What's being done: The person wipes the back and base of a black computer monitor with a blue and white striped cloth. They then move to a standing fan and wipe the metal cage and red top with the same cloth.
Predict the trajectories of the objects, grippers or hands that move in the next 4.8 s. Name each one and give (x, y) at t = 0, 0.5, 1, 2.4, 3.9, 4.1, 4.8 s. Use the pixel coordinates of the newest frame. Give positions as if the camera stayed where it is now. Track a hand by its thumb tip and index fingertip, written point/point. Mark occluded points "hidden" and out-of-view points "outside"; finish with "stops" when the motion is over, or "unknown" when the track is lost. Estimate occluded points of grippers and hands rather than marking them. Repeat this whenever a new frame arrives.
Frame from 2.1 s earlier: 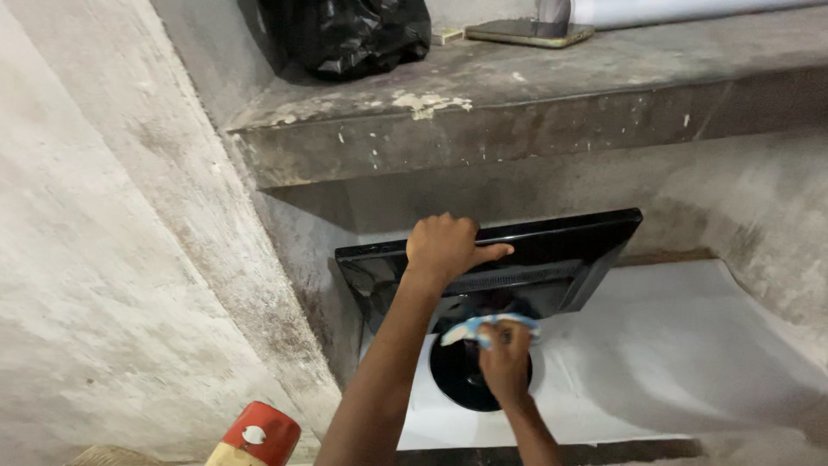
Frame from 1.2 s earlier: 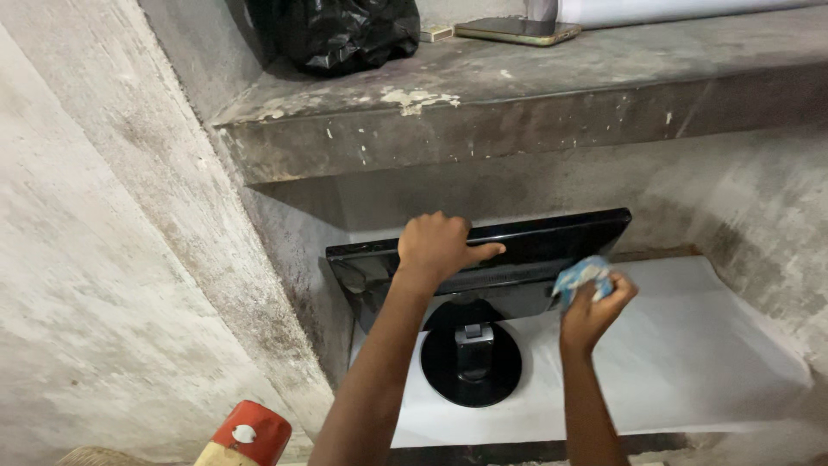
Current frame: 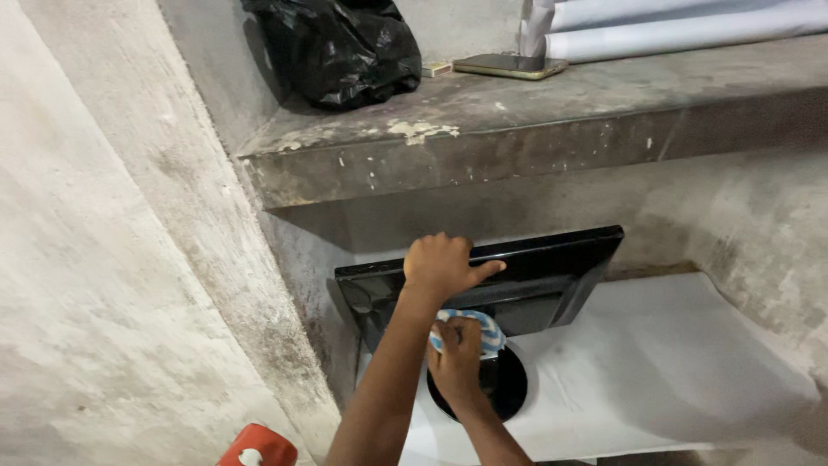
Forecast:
blue and white striped cloth: (471, 330) (505, 316) (541, 310) (445, 381) (513, 372) (487, 372) (476, 362)
right hand: (433, 337)/(433, 323) (493, 327)/(504, 314) (538, 318)/(554, 310) (428, 394)/(418, 373) (508, 385)/(507, 375) (498, 377)/(499, 358) (466, 376)/(455, 356)

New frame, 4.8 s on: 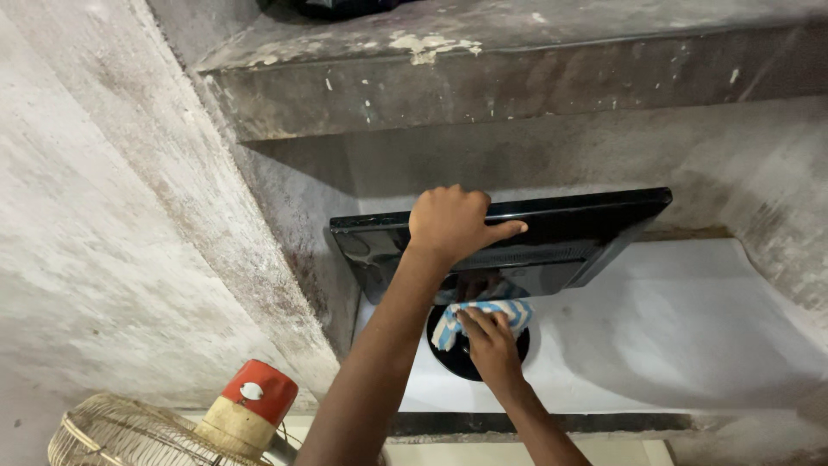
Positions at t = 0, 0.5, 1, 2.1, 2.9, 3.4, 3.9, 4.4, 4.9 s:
blue and white striped cloth: (481, 318) (443, 335) (447, 332) (526, 307) (517, 347) (450, 344) (496, 318) (488, 316) (520, 284)
right hand: (470, 331)/(460, 311) (419, 353)/(422, 353) (424, 355)/(425, 355) (503, 322)/(495, 309) (506, 365)/(506, 350) (443, 360)/(436, 344) (488, 340)/(489, 324) (484, 328)/(478, 314) (520, 300)/(528, 294)

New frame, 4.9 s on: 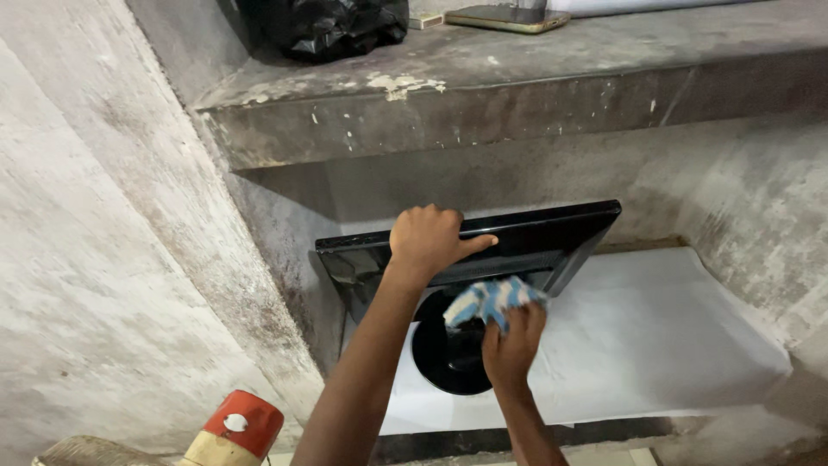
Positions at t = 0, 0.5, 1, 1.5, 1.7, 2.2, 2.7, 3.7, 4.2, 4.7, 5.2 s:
blue and white striped cloth: (494, 300) (531, 292) (463, 291) (452, 305) (454, 321) (463, 312) (519, 309) (461, 336) (462, 350) (442, 378) (429, 358)
right hand: (496, 316)/(502, 309) (528, 304)/(539, 293) (463, 312)/(470, 304) (459, 319)/(463, 311) (464, 332)/(469, 322) (472, 323)/(479, 311) (524, 314)/(536, 300) (463, 354)/(459, 340) (452, 379)/(447, 362) (433, 402)/(429, 379) (420, 390)/(415, 364)

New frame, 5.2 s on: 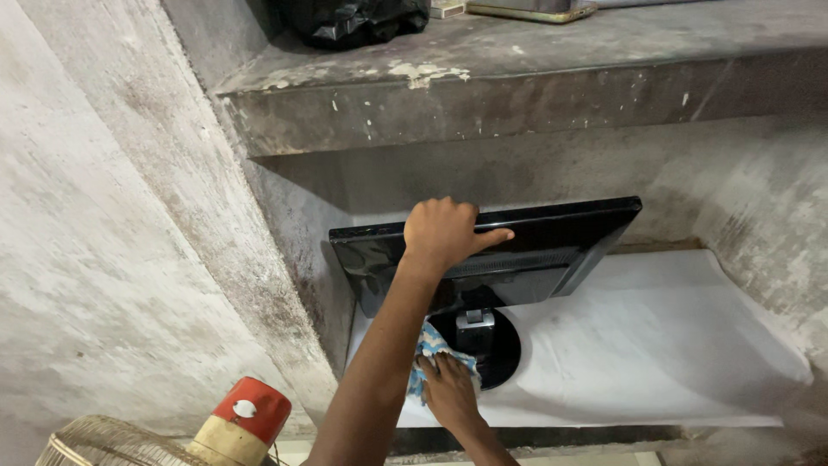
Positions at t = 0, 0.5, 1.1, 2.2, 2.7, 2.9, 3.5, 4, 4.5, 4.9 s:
blue and white striped cloth: (436, 352) (458, 378) (482, 366) (487, 367) (487, 372) (487, 373) (498, 363) (494, 369) (495, 364) (497, 360)
right hand: (426, 383)/(422, 357) (448, 398)/(451, 364) (485, 383)/(490, 360) (488, 379)/(493, 355) (484, 389)/(486, 359) (485, 391)/(488, 361) (494, 377)/(498, 353) (488, 386)/(494, 360) (489, 380)/(500, 348) (496, 365)/(505, 337)

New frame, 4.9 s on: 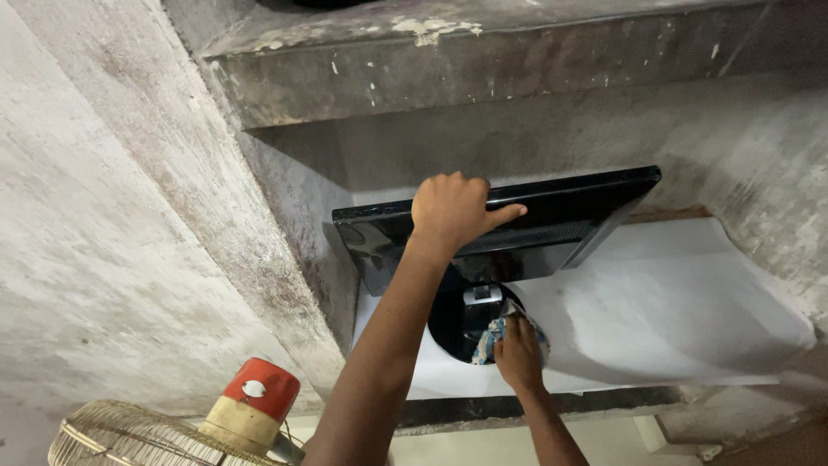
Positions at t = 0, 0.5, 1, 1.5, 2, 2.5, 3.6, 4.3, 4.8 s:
blue and white striped cloth: (502, 335) (503, 333) (505, 332) (508, 329) (507, 329) (503, 333) (500, 328) (476, 315) (472, 320)
right hand: (501, 341)/(510, 312) (500, 347)/(507, 322) (501, 344)/(512, 306) (505, 334)/(510, 312) (509, 335)/(509, 313) (509, 335)/(505, 314) (506, 330)/(501, 312) (478, 335)/(472, 306) (464, 351)/(460, 322)

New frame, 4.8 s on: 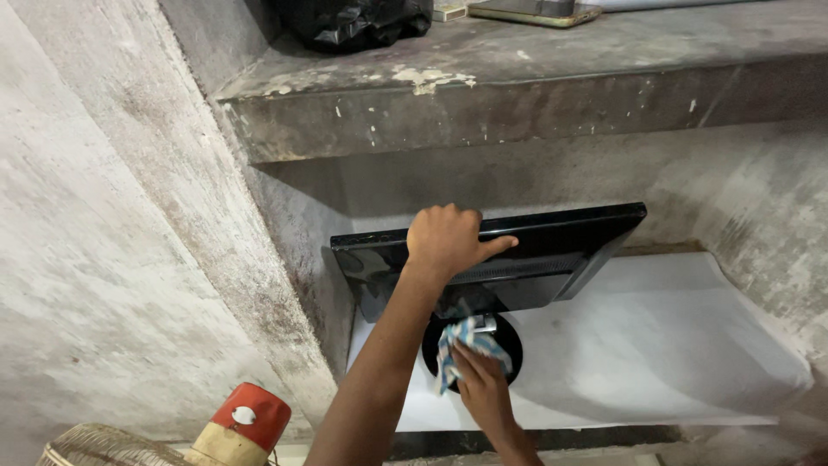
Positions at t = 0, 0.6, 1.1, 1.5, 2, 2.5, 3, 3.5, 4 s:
blue and white striped cloth: (466, 347) (465, 373) (470, 360) (464, 356) (479, 344) (487, 348) (491, 355) (498, 368) (468, 377)
right hand: (458, 379)/(454, 349) (461, 393)/(463, 361) (466, 383)/(470, 365) (461, 379)/(468, 354) (484, 361)/(496, 337) (499, 349)/(504, 324) (496, 354)/(501, 340) (498, 337)/(496, 319) (460, 396)/(458, 371)

